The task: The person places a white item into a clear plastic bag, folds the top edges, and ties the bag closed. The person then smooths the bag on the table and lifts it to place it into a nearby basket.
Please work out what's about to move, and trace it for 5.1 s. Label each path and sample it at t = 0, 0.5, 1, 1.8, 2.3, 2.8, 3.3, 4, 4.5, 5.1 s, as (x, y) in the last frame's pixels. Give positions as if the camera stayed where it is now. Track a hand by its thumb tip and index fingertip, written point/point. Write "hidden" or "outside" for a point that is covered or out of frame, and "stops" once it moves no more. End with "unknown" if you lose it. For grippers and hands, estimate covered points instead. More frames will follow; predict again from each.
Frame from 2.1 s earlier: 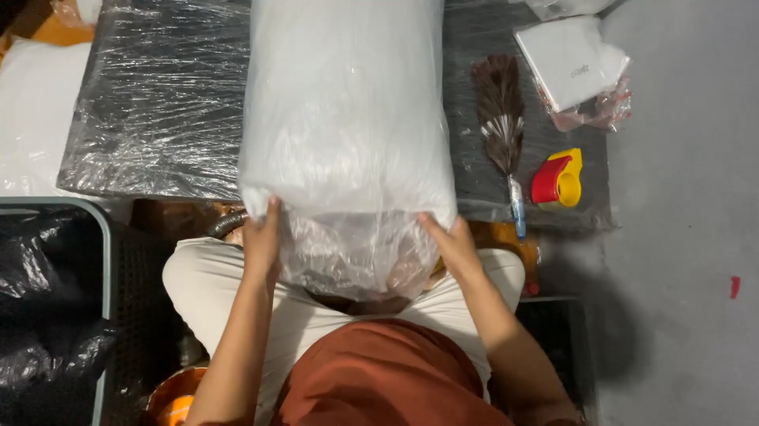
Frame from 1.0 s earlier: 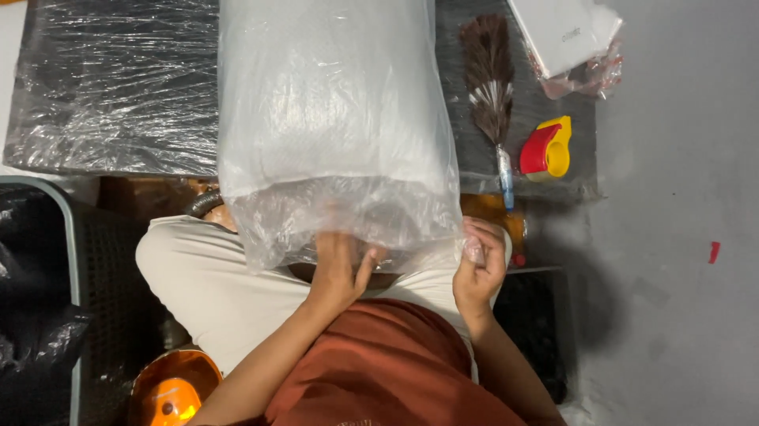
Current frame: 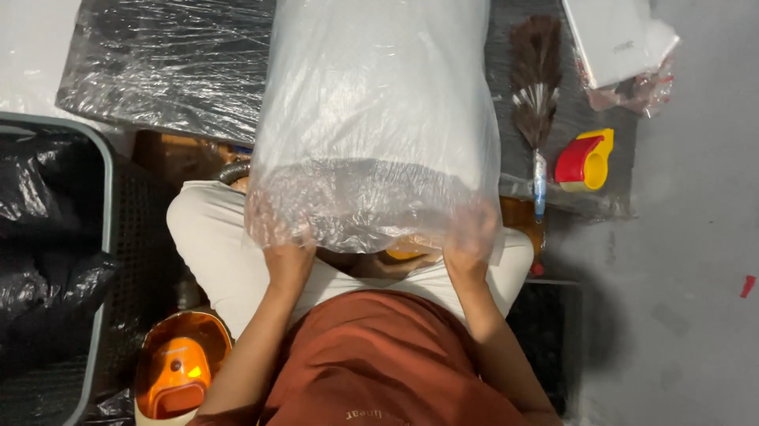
white pillow in clear plastic bag: (377, 112) (375, 114) (369, 114) (374, 98) (376, 84) (377, 59) (415, 32) (387, 72) (377, 81) (379, 41)
left hand: (301, 222)/(289, 213) (283, 207)/(274, 200) (291, 211)/(280, 207) (294, 200)/(265, 193) (256, 286)/(275, 294) (306, 152)/(286, 149) (391, 147)/(386, 115) (450, 249)/(459, 203) (348, 164)/(266, 116) (352, 121)/(291, 89)
right hand: (454, 217)/(461, 209) (458, 218)/(465, 213) (462, 214)/(465, 207) (463, 213)/(469, 208) (494, 268)/(480, 279) (439, 186)/(484, 149) (419, 166)/(431, 146) (491, 190)/(475, 192) (455, 172)/(496, 149) (433, 133)/(465, 117)

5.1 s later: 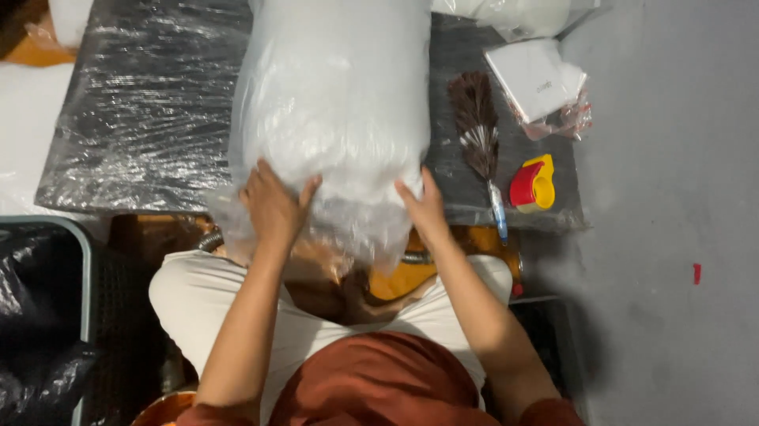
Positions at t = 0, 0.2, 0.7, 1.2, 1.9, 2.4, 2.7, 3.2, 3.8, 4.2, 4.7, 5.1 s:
white pillow in clear plastic bag: (334, 112) (329, 127) (331, 153) (333, 154) (359, 159) (338, 162) stops
vacuum hose with grey nozzle: (415, 257) (415, 257) (415, 257) (415, 257) (427, 261) (405, 288) (431, 256) (423, 245) (422, 239) (420, 243) stops
left hand: (320, 181)/(262, 161) (307, 162)/(243, 141) (374, 254)/(368, 249) (381, 239)/(383, 248) (450, 235)/(438, 224) (390, 222)/(378, 237) (404, 250)/(385, 243) (395, 235)/(389, 242) (395, 230)/(392, 228) (393, 230)/(391, 238) (403, 230)/(396, 229) (406, 230)/(398, 234)
right hand: (393, 180)/(420, 163) (419, 159)/(448, 151) (413, 240)/(421, 221) (446, 259)/(450, 239) (412, 278)/(423, 267) (398, 324)/(404, 301) (415, 276)/(442, 235) (401, 271)/(411, 247) (400, 254)/(411, 259) (415, 238)/(407, 249) (414, 239)/(411, 261) (410, 238)/(410, 247)

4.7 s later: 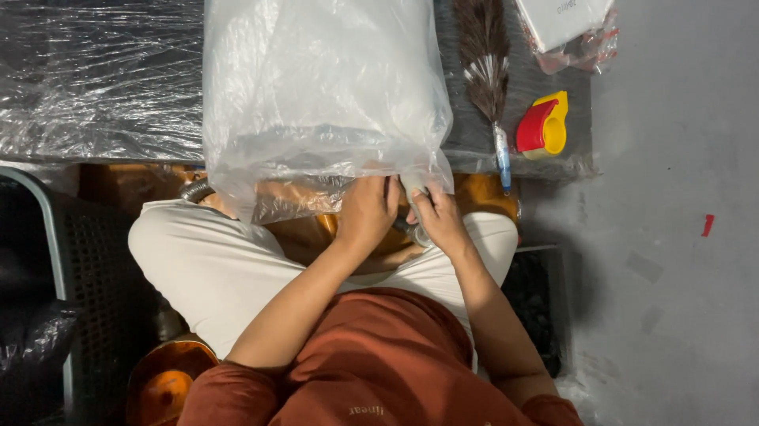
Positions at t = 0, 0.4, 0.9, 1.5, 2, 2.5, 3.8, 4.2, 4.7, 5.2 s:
white pillow in clear plastic bag: (324, 92) (324, 91) (325, 90) (324, 88) (323, 87) (321, 87) (326, 60) (321, 60) (313, 69) (318, 69)
vacuum hose with grey nozzle: (415, 199) (417, 198) (414, 197) (416, 205) (413, 210) (406, 217) (402, 211) (394, 199) (395, 212) (394, 206)
left hand: (398, 179)/(391, 178) (402, 179)/(393, 183) (397, 177)/(388, 180) (400, 191)/(396, 187) (400, 194)/(397, 191) (376, 174)/(366, 171) (397, 175)/(393, 193) (388, 171)/(380, 167) (391, 172)/(392, 175) (393, 151)/(387, 155)
right hand: (411, 189)/(407, 213) (407, 187)/(407, 198) (399, 192)/(403, 198) (406, 192)/(412, 177) (405, 185)/(414, 163) (396, 179)/(411, 165) (396, 185)/(408, 169) (430, 197)/(450, 205) (414, 218)/(393, 209) (431, 114)/(409, 134)

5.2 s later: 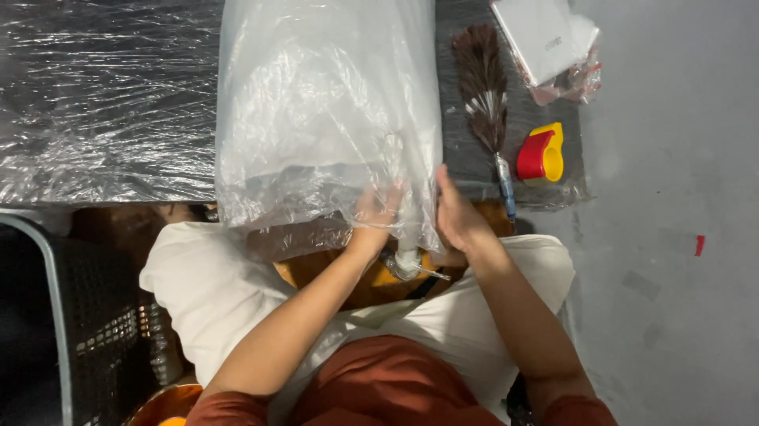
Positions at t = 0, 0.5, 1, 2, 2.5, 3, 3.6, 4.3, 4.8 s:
white pillow in clear plastic bag: (328, 112) (326, 120) (327, 133) (326, 126) (330, 122) (332, 132) (332, 129) (336, 131) (337, 122)
vacuum hose with grey nozzle: (407, 243) (412, 233) (417, 240) (413, 239) (414, 241) (413, 247) (394, 255) (401, 251) (402, 250)
left hand: (404, 189)/(396, 191) (387, 197)/(387, 193) (365, 197)/(360, 200) (303, 200)/(281, 202) (343, 236)/(312, 197) (344, 232)/(349, 228) (358, 235)/(359, 230) (330, 229)/(310, 228) (263, 220)/(242, 217)
right hand: (443, 156)/(417, 170) (394, 212)/(392, 195) (398, 212)/(394, 188) (411, 212)/(411, 196) (398, 211)/(400, 193) (384, 210)/(387, 194) (387, 193)/(385, 191) (375, 219)/(383, 198) (376, 215)/(386, 196)

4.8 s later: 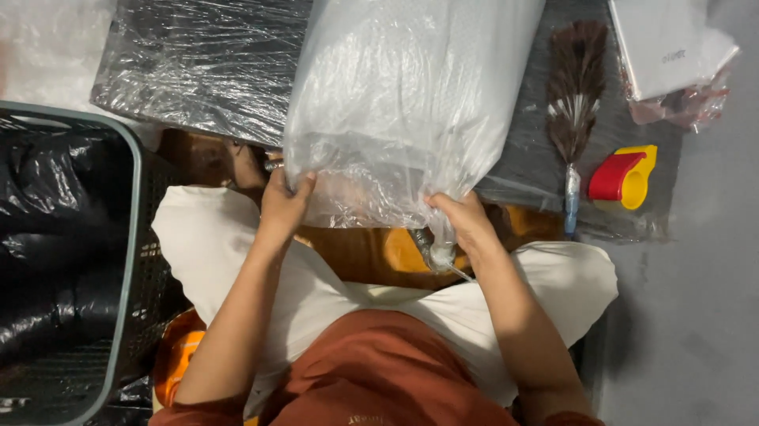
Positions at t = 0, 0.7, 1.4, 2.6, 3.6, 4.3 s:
white pillow in clear plastic bag: (409, 97) (417, 89) (417, 84) (429, 32) (433, 10) (435, 6)
vacuum hose with grey nozzle: (441, 240) (439, 240) (437, 240) (416, 244) stops
left hand: (317, 176)/(300, 169) (332, 135)/(328, 159) (355, 187)/(352, 189) (405, 197)/(396, 192) (401, 108)/(344, 111) (402, 119)/(362, 111)
right hand: (425, 198)/(439, 183) (425, 196)/(440, 191) (413, 198)/(428, 184) (385, 176)/(406, 161) (382, 167)/(404, 159) (385, 180)/(398, 176)

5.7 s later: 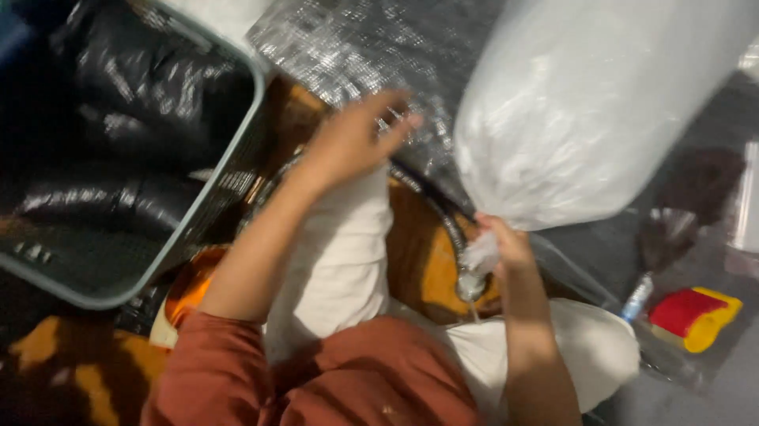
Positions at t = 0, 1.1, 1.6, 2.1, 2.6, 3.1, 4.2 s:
white pillow in clear plastic bag: (587, 101) (508, 141) (566, 119) (574, 98) (596, 111) (585, 103) (577, 104)
vacuum hose with grey nozzle: (472, 275) (453, 275) (468, 273) (468, 285) (469, 298) (457, 281) (456, 278)
left hand: (416, 122)/(407, 97) (209, 323)/(212, 311) (218, 342)/(213, 336) (217, 282)/(215, 276) (575, 161)/(582, 94) (609, 146)/(609, 76) (594, 147)/(597, 81)
right hand: (475, 217)/(479, 229) (472, 216)/(480, 227) (480, 216)/(480, 231) (462, 230)/(475, 222) (460, 239)/(465, 229) (453, 237)/(457, 229) (452, 238)/(452, 247)

